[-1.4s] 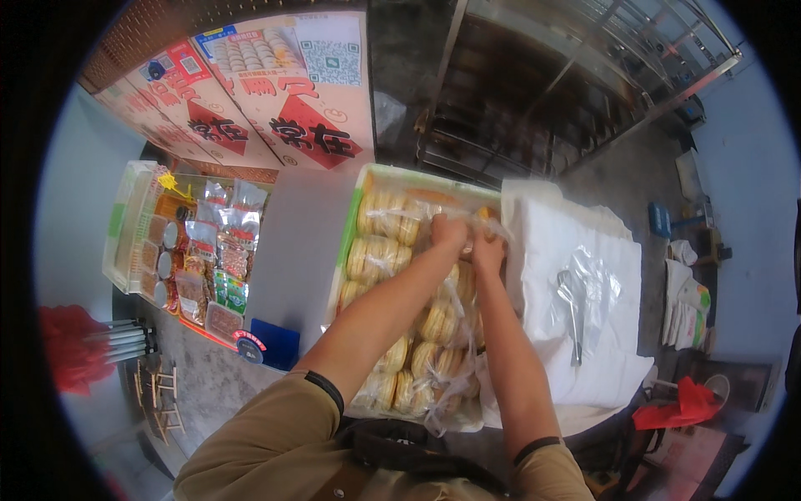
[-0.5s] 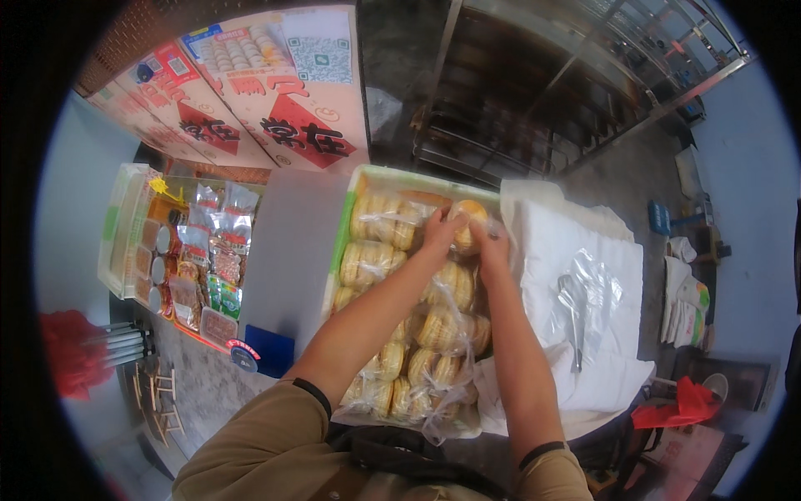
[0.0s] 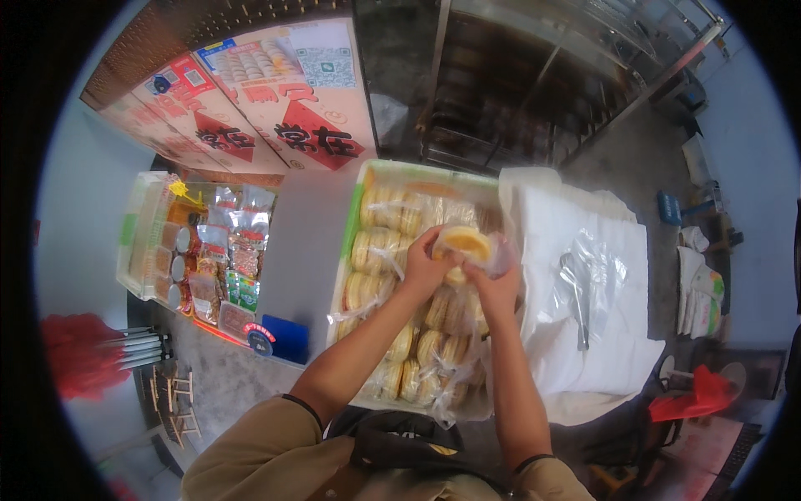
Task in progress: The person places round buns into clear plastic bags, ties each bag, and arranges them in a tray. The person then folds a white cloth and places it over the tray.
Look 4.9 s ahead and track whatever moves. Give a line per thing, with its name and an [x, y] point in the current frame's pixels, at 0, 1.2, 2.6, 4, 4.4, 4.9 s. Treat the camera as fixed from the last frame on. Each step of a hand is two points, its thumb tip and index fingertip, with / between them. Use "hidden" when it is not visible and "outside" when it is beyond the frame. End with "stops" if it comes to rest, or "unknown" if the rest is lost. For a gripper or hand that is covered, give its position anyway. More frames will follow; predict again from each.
clear bag of round buns: [463, 250] [483, 433] [423, 388] [423, 432] [416, 426] [415, 434]
left hand: [463, 254]/[448, 226] [474, 470]/[478, 419] [397, 369]/[390, 366] [420, 427]/[425, 407] [381, 385]/[394, 391] [424, 397]/[420, 402]
right hand: [466, 262]/[492, 235] [470, 455]/[500, 395] [468, 375]/[462, 371] [424, 430]/[428, 428] [443, 434]/[451, 432] [420, 446]/[415, 453]

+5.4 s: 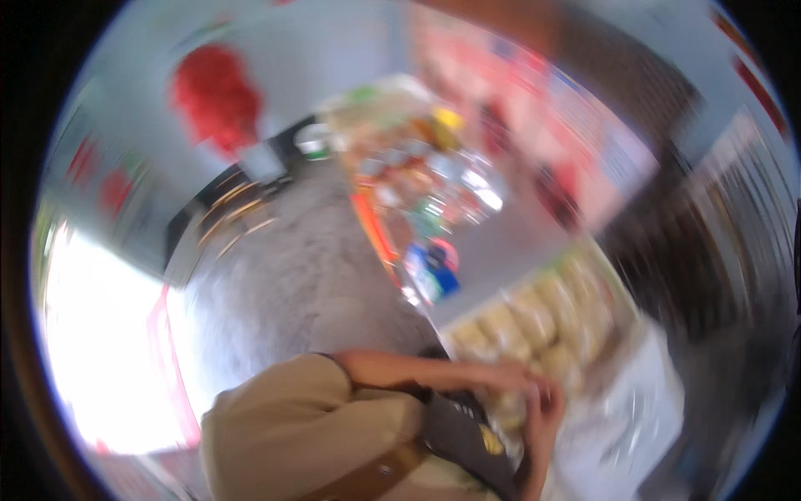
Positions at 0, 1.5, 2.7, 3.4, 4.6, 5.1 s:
clear bag of round buns: hidden [498, 405] [491, 409] [482, 396] stops
left hand: [534, 394]/[536, 391] [520, 389]/[505, 403] [502, 414]/[510, 419] [516, 380]/[517, 395] [503, 396]/[513, 394] [496, 387]/[498, 387]
right hand: [533, 390]/[535, 384] [531, 380]/[539, 371] [513, 400]/[500, 397] [498, 411]/[498, 405] [501, 397]/[502, 395] [500, 401]/[506, 396]

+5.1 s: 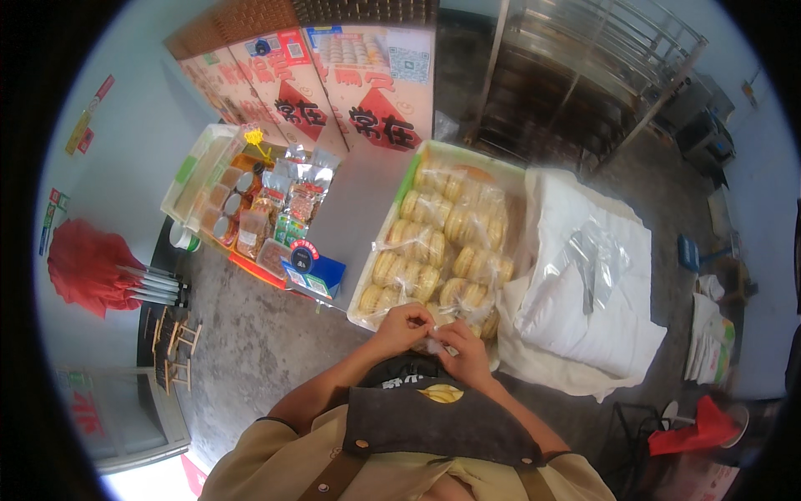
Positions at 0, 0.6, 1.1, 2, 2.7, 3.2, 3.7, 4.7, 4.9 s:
clear bag of round buns: [432, 338] [428, 331] [491, 249] [496, 201] stops
left hand: [430, 329]/[431, 327] [415, 332]/[407, 322] [466, 261]/[468, 233] [471, 274]/[462, 257] [438, 292]/[438, 276] [464, 303]/[453, 281] [446, 312]/[445, 293] [462, 320]/[456, 323] [444, 300]/[443, 305]
right hand: [437, 340]/[437, 331] [443, 330]/[446, 327] [504, 251]/[504, 241] [490, 263]/[516, 261] [477, 304]/[505, 289] [471, 325]/[502, 309] [479, 300]/[488, 296] [490, 286]/[494, 286] [484, 289]/[489, 286]

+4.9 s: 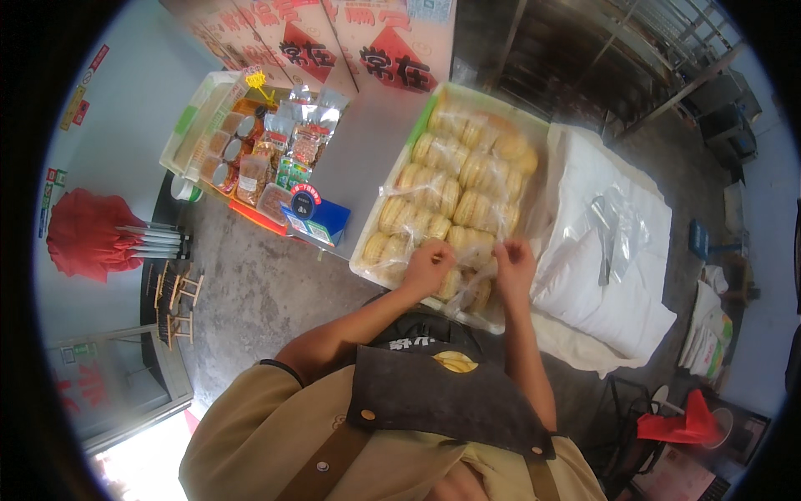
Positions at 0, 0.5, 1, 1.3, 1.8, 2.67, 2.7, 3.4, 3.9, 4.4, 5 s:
left hand: [454, 254]/[453, 259] [437, 246]/[437, 254] [449, 273]/[440, 269] [446, 266]/[443, 265] [440, 254]/[435, 255] [446, 279]/[443, 276] [447, 281]/[444, 277] [440, 281]/[434, 279] [446, 281]/[438, 279] [452, 274]/[453, 248] [427, 278]/[427, 247]
right hand: [498, 245]/[503, 242] [477, 260]/[490, 250] [485, 256]/[501, 248] [479, 235]/[485, 236] [515, 244]/[508, 246] [493, 231]/[501, 233] [495, 230]/[502, 232] [512, 221]/[517, 217] [496, 263]/[512, 243] [503, 261]/[519, 244] [512, 153]/[536, 167]

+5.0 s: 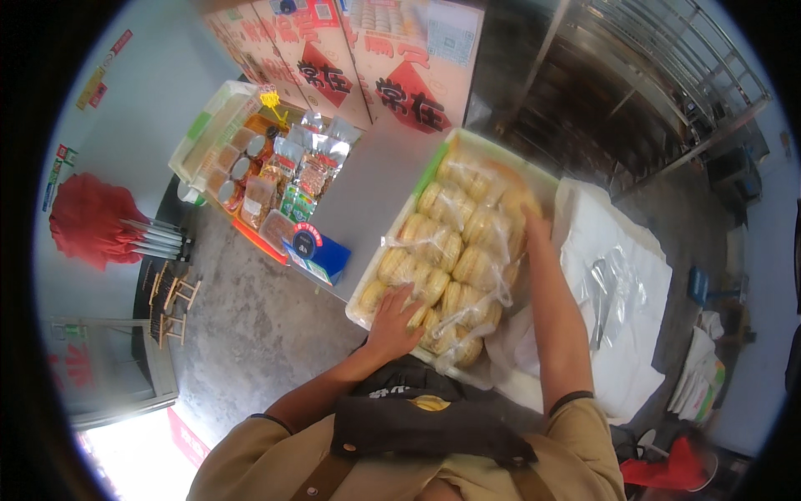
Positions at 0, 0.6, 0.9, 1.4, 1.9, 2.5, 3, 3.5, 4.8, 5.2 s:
clear bag of round buns: [518, 202] [510, 194] [509, 187] [501, 188] [508, 197] stops
left hand: [421, 330]/[424, 300] [405, 324]/[406, 287] [405, 323]/[405, 288] [405, 322]/[405, 287] [404, 319]/[405, 285] [396, 336]/[396, 301] [440, 332]/[437, 313] [459, 301]/[460, 308] [466, 292]/[469, 295] [467, 304]/[472, 294]
right hand: [519, 205]/[542, 219] [514, 195]/[520, 205] [508, 196]/[536, 193] [496, 206]/[516, 181] [528, 226]/[539, 218] [479, 352]/[484, 341] [485, 312]/[498, 308] [484, 298]/[487, 312] [482, 307]/[482, 302] [474, 308]/[473, 300]

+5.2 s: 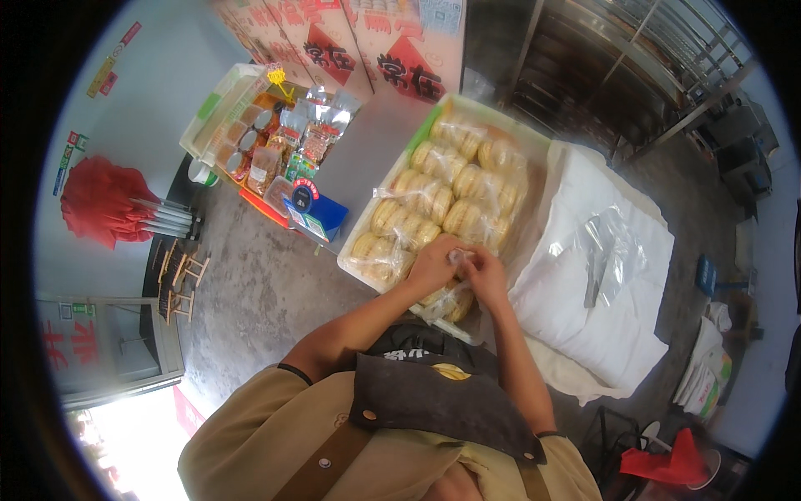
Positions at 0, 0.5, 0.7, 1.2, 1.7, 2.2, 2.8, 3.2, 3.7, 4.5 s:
clear bag of round buns: [447, 302] [447, 302] [447, 302] [447, 302] [447, 302] [447, 302] [447, 293] [432, 283] [443, 289] [445, 292]
left hand: [458, 256]/[463, 246] [456, 252]/[456, 238] [456, 258]/[457, 254] [455, 258]/[454, 258] [455, 254]/[455, 250] [442, 269]/[450, 259] [440, 298]/[442, 304] [446, 301]/[453, 298] [450, 287]/[450, 296] [451, 288]/[457, 288]
right hand: [465, 261]/[464, 253] [463, 259]/[466, 259] [465, 257]/[469, 256] [463, 263]/[466, 263] [473, 254]/[472, 257] [479, 284]/[491, 269] [469, 306]/[472, 306] [448, 301]/[451, 299] [460, 294]/[459, 287] [450, 298]/[455, 295]

